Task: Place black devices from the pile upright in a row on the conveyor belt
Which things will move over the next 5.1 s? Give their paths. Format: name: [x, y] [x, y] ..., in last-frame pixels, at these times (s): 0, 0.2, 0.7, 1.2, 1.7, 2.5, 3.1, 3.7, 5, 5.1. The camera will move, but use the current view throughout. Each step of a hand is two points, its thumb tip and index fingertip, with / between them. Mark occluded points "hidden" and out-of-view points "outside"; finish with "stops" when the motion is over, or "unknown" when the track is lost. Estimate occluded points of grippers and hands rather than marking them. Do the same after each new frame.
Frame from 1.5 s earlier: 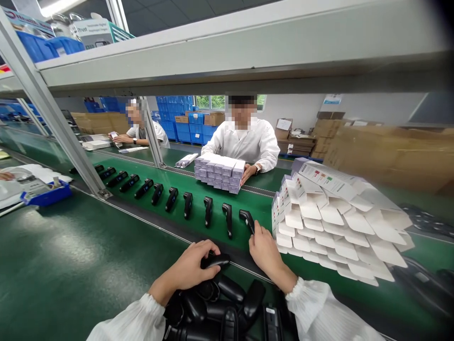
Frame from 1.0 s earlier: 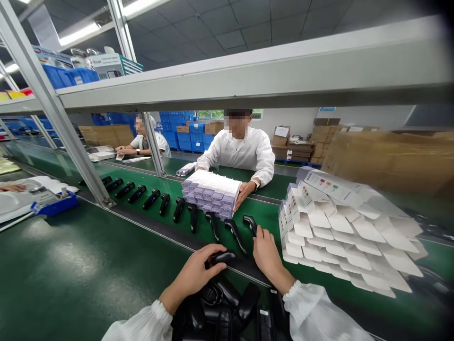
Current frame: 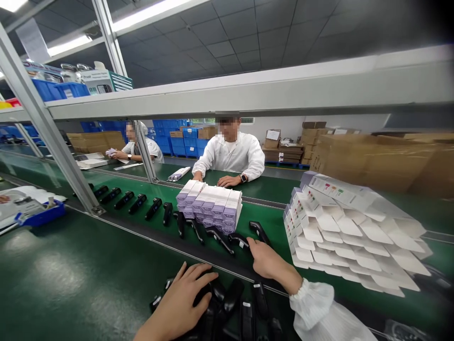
black plastic cover: hidden hidden [206, 265] [193, 253] [187, 245] hidden hidden hidden hidden hidden
black plastic cover: hidden hidden hidden hidden hidden [167, 257] [159, 247] hidden hidden hidden
left hand: [208, 292]/[219, 275] [208, 287]/[219, 271] [202, 273]/[208, 266] [195, 252]/[196, 248] [190, 246]/[193, 250] [160, 262]/[167, 257] [158, 246]/[159, 245] [156, 262]/[165, 254] [144, 259]/[144, 257] [146, 258]/[145, 255]
right hand: [261, 260]/[247, 240] [254, 254]/[245, 238] [223, 254]/[217, 247] [232, 249]/[227, 242] [235, 249]/[232, 243] [204, 236]/[202, 235] [200, 234]/[205, 234] [192, 238]/[193, 232] [180, 225]/[183, 217] [182, 224]/[185, 218]

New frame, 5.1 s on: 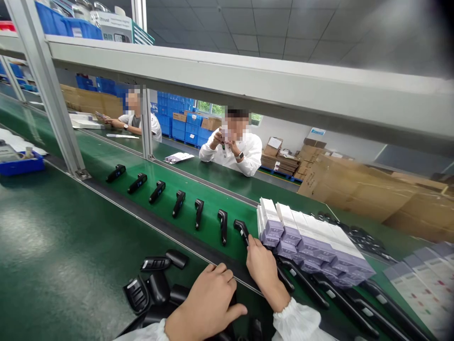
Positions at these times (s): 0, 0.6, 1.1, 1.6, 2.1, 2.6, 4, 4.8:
black plastic cover: hidden [222, 272] [230, 259] [260, 246] hidden hidden hidden hidden
black plastic cover: hidden hidden hidden [226, 300] [226, 276] [251, 241] hidden hidden
black plastic cover: hidden hidden hidden hidden hidden hidden [224, 262] [239, 234]
left hand: [245, 310]/[233, 300] [219, 283]/[226, 279] [235, 277]/[232, 261] [221, 289]/[228, 291] [226, 262]/[227, 270] [220, 314]/[227, 306] [227, 268]/[225, 268] [220, 302]/[227, 300]
right hand: [255, 248]/[250, 237] [266, 252]/[263, 242] [239, 256]/[237, 246] [260, 249]/[261, 245] [231, 284]/[222, 276] [254, 248]/[254, 238] [248, 244]/[249, 231] [241, 244]/[240, 233]

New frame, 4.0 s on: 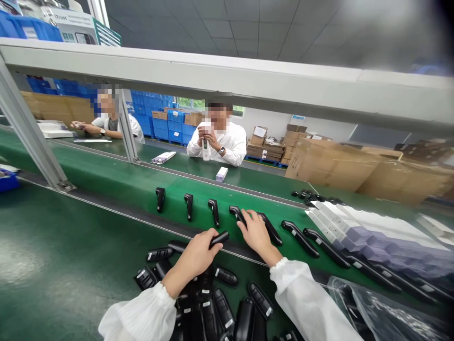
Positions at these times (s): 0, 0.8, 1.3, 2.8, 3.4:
black plastic cover: [219, 239] [231, 217] hidden hidden hidden
black plastic cover: hidden [229, 265] [215, 237] hidden hidden
black plastic cover: hidden hidden hidden [196, 228] [194, 249]
left hand: [222, 243]/[221, 243] [219, 270]/[225, 269] [209, 241]/[209, 244] [186, 220]/[188, 226] [172, 221]/[172, 226]
right hand: [239, 223]/[240, 212] [234, 224]/[233, 216] [217, 239]/[211, 231] [198, 225]/[197, 221] [192, 256]/[195, 254]

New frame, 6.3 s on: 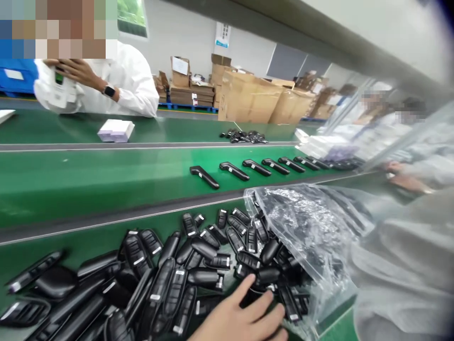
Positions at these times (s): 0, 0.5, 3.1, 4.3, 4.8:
pile of black plastic covers: [170, 279] [170, 279] [215, 239] [186, 270] [179, 277]
left hand: [269, 339]/[278, 327] [260, 284]/[283, 274] [289, 240]/[299, 230] [189, 227]/[202, 218] [138, 252]/[162, 231]

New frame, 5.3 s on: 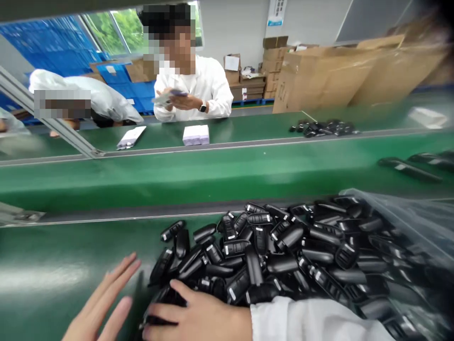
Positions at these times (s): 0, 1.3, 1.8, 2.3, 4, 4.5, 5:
clear plastic bag of black parts: [411, 242] [411, 242] [411, 242] [407, 230] hidden hidden outside
pile of black plastic covers: [277, 265] hidden hidden [424, 210] [424, 210] [424, 210] outside

